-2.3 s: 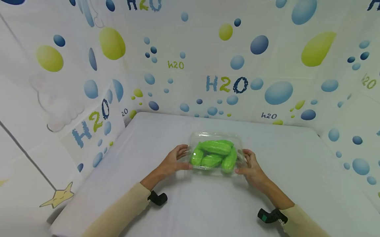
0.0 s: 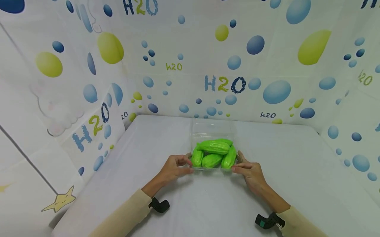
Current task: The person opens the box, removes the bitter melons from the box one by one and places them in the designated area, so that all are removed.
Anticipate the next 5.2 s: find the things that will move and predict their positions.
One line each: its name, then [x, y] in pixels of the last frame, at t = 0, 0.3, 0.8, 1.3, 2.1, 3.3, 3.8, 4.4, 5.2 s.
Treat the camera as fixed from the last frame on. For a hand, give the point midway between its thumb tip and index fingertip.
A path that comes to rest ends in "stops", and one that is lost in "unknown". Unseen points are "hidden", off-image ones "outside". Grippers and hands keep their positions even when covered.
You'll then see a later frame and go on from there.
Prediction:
clear plastic clamshell box: [213, 151] [213, 150] [213, 150] [213, 151] [212, 156] [209, 160] [206, 161] [201, 163] [197, 162]
left hand: [187, 168] [187, 168] [188, 166] [186, 166] [183, 171] [185, 145] [187, 144] [182, 144] [178, 145]
right hand: [228, 168] [227, 168] [228, 165] [234, 151] [232, 139] [228, 141] [224, 142] [222, 142] [204, 152]

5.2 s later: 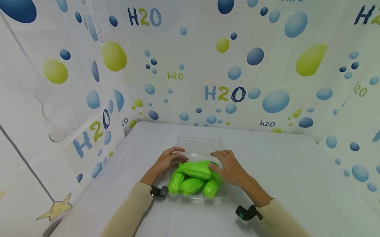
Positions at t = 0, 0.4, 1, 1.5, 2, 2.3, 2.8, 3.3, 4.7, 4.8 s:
green bitter melon: [195, 170] [195, 169] [194, 169] [194, 168] [194, 168] [195, 168] [197, 163] [206, 154] [230, 149] [230, 150]
right hand: [205, 159] [193, 166] [189, 169] [189, 168] [191, 168] [192, 167] [194, 163] [203, 155] [226, 149] [226, 150]

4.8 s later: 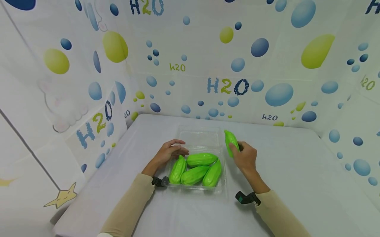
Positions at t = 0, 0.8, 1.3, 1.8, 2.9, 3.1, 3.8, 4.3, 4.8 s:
green bitter melon: [232, 144] [231, 151] stops
right hand: [228, 143] [228, 151] [229, 151] [228, 150] [228, 142] [223, 142] [201, 154] [189, 167] [185, 174]

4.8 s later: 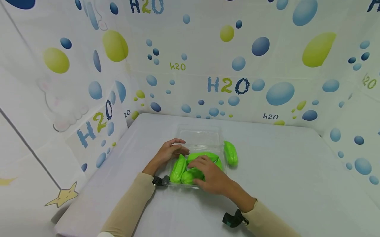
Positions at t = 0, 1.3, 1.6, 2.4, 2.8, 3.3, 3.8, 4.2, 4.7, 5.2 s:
green bitter melon: [192, 175] [192, 176] [194, 176] [200, 175] [202, 176] [202, 179] [203, 177] [202, 175] [206, 165] [213, 150]
right hand: [185, 174] [180, 176] [181, 177] [186, 176] [193, 175] [198, 176] [196, 175] [195, 173] [200, 161] [209, 146]

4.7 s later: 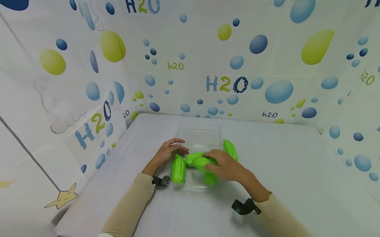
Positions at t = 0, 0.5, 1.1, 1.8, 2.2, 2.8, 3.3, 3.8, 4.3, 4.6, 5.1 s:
green bitter melon: [205, 164] [212, 150] [222, 143] [232, 138] [235, 138] [241, 138] [241, 142] [241, 144] [240, 148] stops
right hand: [199, 161] [207, 145] [219, 137] [227, 133] [233, 131] [239, 131] [240, 134] [240, 138] [238, 143] stops

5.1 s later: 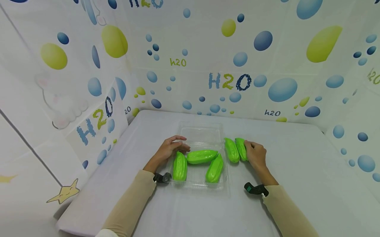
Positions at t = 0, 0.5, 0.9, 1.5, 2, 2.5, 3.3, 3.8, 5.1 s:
right hand: [241, 142] [242, 141] [240, 142] [241, 142] [241, 142] [245, 137] [226, 138] [214, 147] [207, 169]

